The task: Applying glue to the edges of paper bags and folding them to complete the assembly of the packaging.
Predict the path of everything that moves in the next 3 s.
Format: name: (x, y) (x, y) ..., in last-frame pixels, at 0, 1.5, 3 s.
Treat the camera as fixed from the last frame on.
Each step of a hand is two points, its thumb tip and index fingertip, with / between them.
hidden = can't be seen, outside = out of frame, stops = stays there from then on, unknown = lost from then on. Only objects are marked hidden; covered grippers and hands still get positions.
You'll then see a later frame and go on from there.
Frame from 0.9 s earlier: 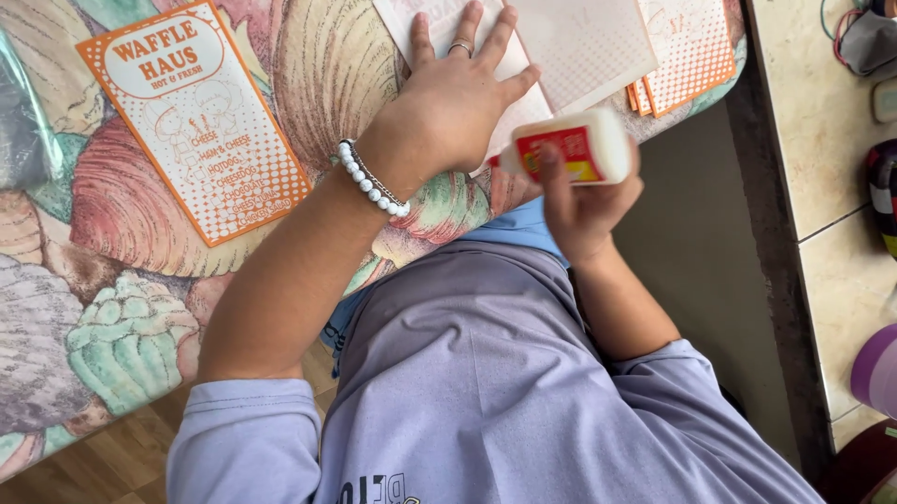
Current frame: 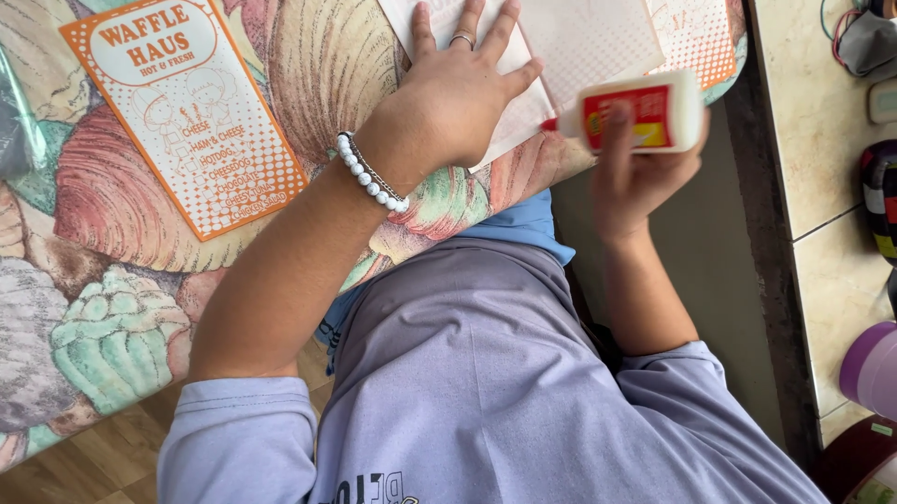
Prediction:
white glue bottle with red label: (631, 116) (714, 124) (541, 191)
unfolded white paper bag: (540, 59) (473, 41) (467, 75)
left hand: (460, 134)/(539, 63) (451, 125)/(467, 69) (449, 192)/(473, 109)
right hand: (619, 107)/(648, 116) (730, 112)/(705, 124) (514, 189)/(557, 172)

